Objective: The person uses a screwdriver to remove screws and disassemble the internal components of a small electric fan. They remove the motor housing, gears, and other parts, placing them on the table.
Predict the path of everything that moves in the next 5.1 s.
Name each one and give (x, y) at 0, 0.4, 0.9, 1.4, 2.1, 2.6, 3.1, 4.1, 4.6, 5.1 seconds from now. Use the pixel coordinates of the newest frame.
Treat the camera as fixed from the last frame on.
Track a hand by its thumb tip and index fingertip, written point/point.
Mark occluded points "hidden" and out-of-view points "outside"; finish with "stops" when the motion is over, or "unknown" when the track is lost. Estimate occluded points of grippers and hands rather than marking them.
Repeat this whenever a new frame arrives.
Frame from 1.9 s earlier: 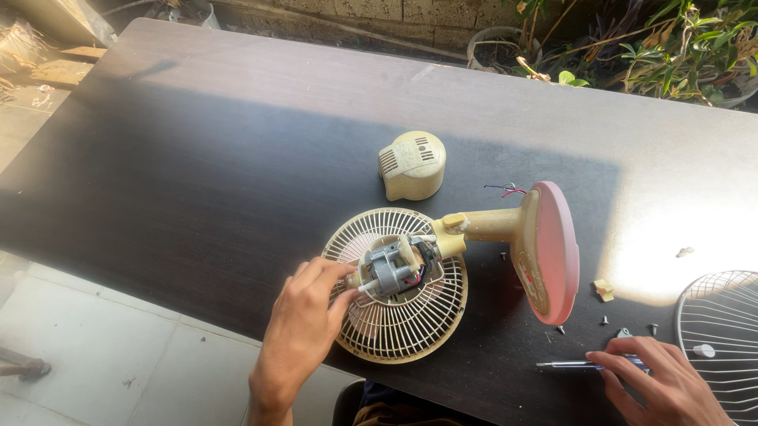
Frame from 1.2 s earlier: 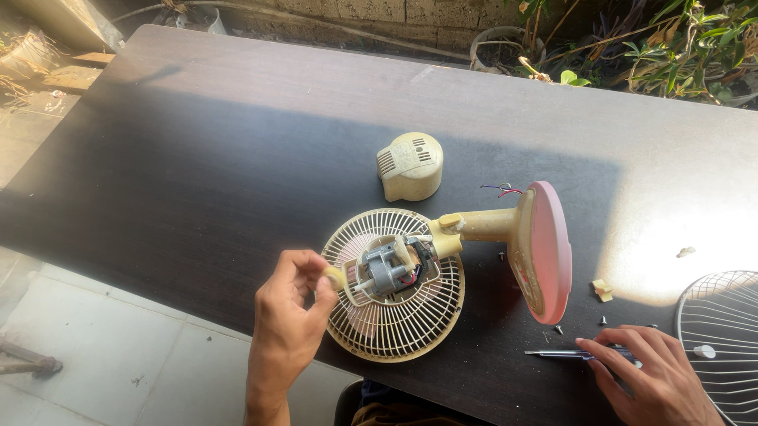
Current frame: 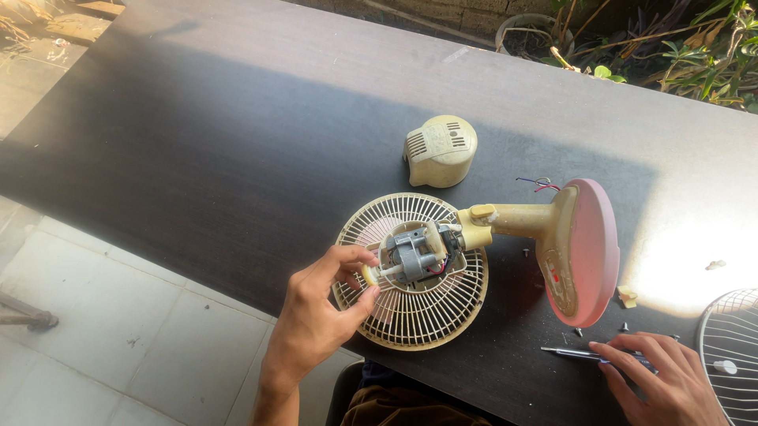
rotor shaft with yellow disc: (372, 276) (383, 275) (394, 271) (393, 271) (369, 282) (379, 285) (373, 286) (387, 279) (384, 279) (413, 257)
left hand: (378, 290)/(372, 260) (388, 292)/(384, 257) (393, 288)/(382, 258) (399, 292)/(385, 255) (375, 296)/(380, 267) (387, 299)/(377, 260) (380, 301)/(370, 269) (394, 299)/(379, 273) (383, 299)/(369, 269) (384, 296)/(369, 280)
right hand: (609, 375)/(600, 351) (609, 374)/(598, 350) (609, 376)/(599, 353) (609, 377)/(600, 353) (596, 364)/(596, 342) (441, 314)/(451, 251) (444, 317)/(445, 260) (455, 308)/(456, 259) (461, 314)/(464, 263) (531, 350)/(534, 327)

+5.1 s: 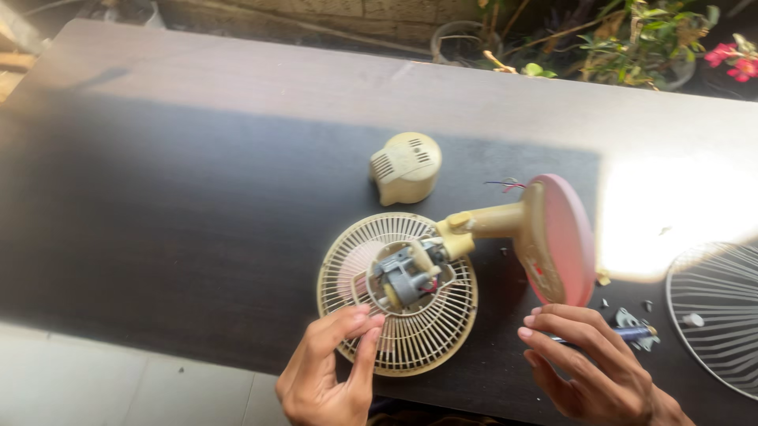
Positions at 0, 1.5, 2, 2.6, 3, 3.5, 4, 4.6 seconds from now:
small white plastic spacer: (666, 230) (634, 224) (627, 298) (590, 301) (589, 303) (583, 301) (573, 297) (587, 311)
left hand: (378, 328)/(360, 316) (525, 317)/(524, 322) (627, 301)/(639, 277) (585, 299)/(579, 288) (584, 299)/(587, 284) (577, 297)/(577, 283) (584, 303)/(582, 283) (586, 311)/(588, 295)
right hand: (526, 353)/(526, 331) (647, 226)/(637, 223) (635, 302)/(631, 292) (603, 313)/(609, 284) (594, 325)/(607, 299) (602, 316)/(616, 293) (595, 303)/(579, 292) (610, 319)/(611, 301)

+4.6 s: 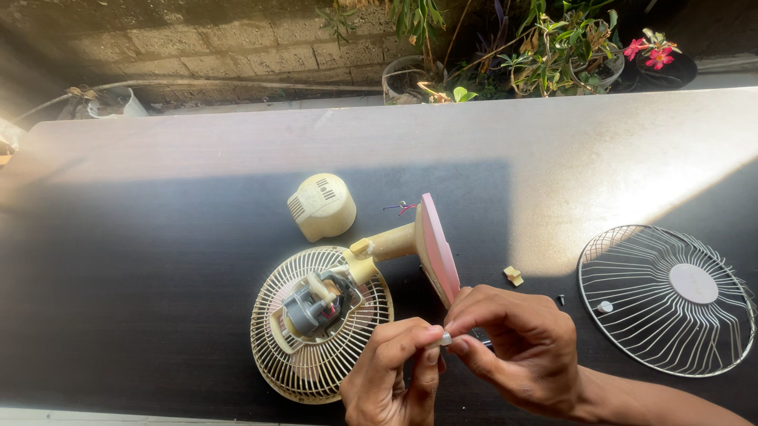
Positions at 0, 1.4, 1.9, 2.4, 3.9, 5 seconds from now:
rotor shaft with yellow disc: (294, 324) (294, 324) (294, 324) (294, 324) (294, 348) (303, 346)
small white plastic spacer: (444, 340) (317, 385) (298, 358) (288, 360) (288, 358) (293, 355)
left hand: (437, 341)/(435, 326) (318, 382)/(317, 376) (287, 371)/(284, 359) (284, 366)/(277, 355) (301, 371)/(279, 341) (278, 349)/(288, 345)
right hand: (453, 347)/(449, 331) (391, 383)/(378, 357) (338, 355)/(318, 332) (345, 326)/(336, 314) (336, 332)/(335, 307) (338, 338)/(341, 308)

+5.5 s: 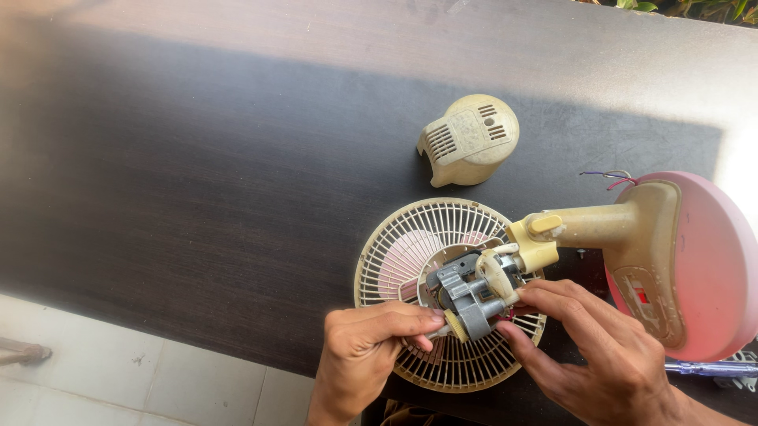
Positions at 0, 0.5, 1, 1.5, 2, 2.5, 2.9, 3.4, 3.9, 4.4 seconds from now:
grey metal bearing bracket: (742, 364) (742, 364) (742, 364) (742, 364) (753, 358) (748, 353) outside (735, 353) (755, 347) (757, 357)
left hand: (420, 322)/(437, 322) (419, 334)/(421, 308) (404, 362)/(383, 348) (624, 395)/(627, 361) (617, 366)/(623, 347) (610, 380)/(612, 364) (608, 388)/(604, 367) (577, 388)/(604, 368) (607, 417)/(602, 381) (567, 407)/(563, 390)
right hand: (504, 325)/(523, 289) (521, 334)/(546, 286) (668, 346)/(715, 312) outside (756, 391)/(738, 342) (756, 392)/(726, 327) (751, 379)/(745, 318) (729, 387)/(716, 326) (721, 370)/(722, 312) (718, 349)/(716, 294)

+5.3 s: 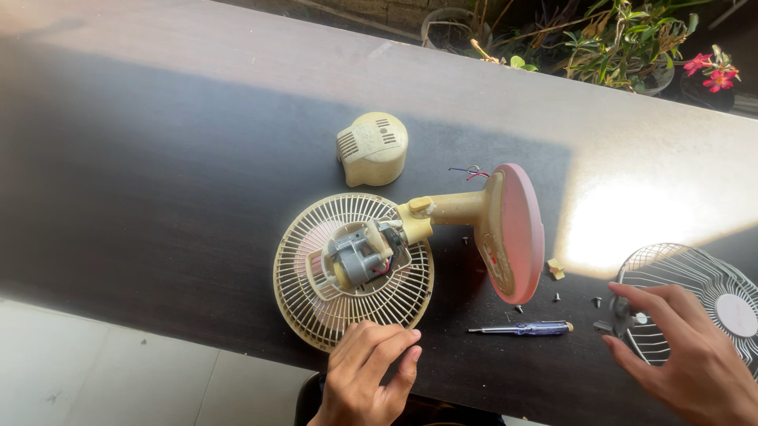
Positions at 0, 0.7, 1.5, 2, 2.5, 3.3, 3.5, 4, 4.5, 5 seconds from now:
small cream and pink electric fan: (394, 246) (394, 246) (385, 255) (390, 256) (388, 253) (408, 219) (432, 216) (485, 215) (512, 230) (499, 233)
grey metal bearing bracket: (618, 316) (427, 340) (301, 309) (311, 303) (312, 302) (359, 283) (406, 274) (560, 272) (623, 295) (593, 312)
left hand: (417, 348)/(411, 334) (448, 369)/(432, 320) (305, 316)/(290, 288) (314, 307)/(304, 279) (313, 309)/(303, 276) (353, 289)/(352, 252) (402, 285)/(400, 245) (541, 281)/(545, 242) (581, 289)/(606, 258) (570, 321)/(580, 281)
right hand: (609, 345)/(613, 287) (447, 386)/(447, 328) (359, 310)/(340, 241) (372, 301)/(340, 245) (373, 302)/(340, 244) (431, 261)/(467, 190) (459, 261)/(503, 195) (529, 265)/(591, 209) (550, 301)/(610, 249) (550, 312)/(588, 253)

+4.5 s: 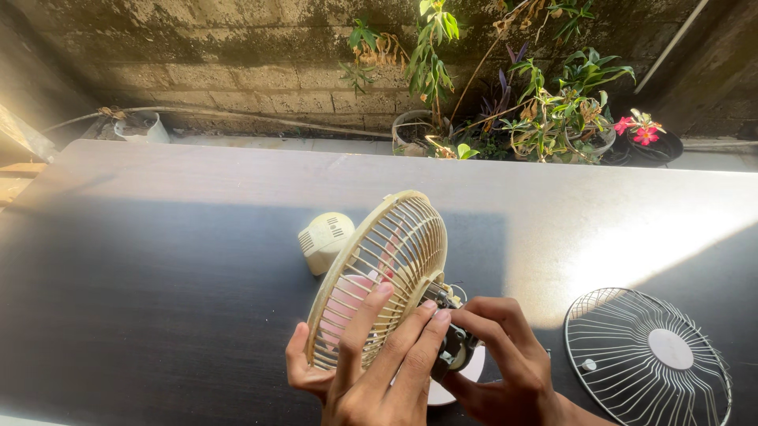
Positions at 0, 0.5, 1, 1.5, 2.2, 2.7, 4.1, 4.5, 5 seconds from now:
small cream and pink electric fan: (403, 296) (399, 298) (394, 297) (398, 297) (396, 297) (393, 299) (389, 295) stops
grey metal bearing bracket: (454, 348) (450, 364) (448, 363) (442, 360) (442, 367) (445, 374) (436, 363) stops
left hand: (424, 346)/(436, 317) (434, 375)/(434, 338) (444, 379)/(428, 349) (457, 394)/(419, 368) (456, 394)/(426, 364) (452, 397)/(429, 351) (450, 388)/(412, 371) (451, 396)/(416, 367) (442, 378)/(435, 372)
right hand: (428, 358)/(452, 308) (438, 368)/(445, 312) (465, 410)/(460, 327) (480, 361)/(465, 340) (461, 392)/(449, 346) (465, 402)/(447, 344) (443, 384)/(433, 337) (457, 385)/(434, 337) (458, 382)/(435, 347)

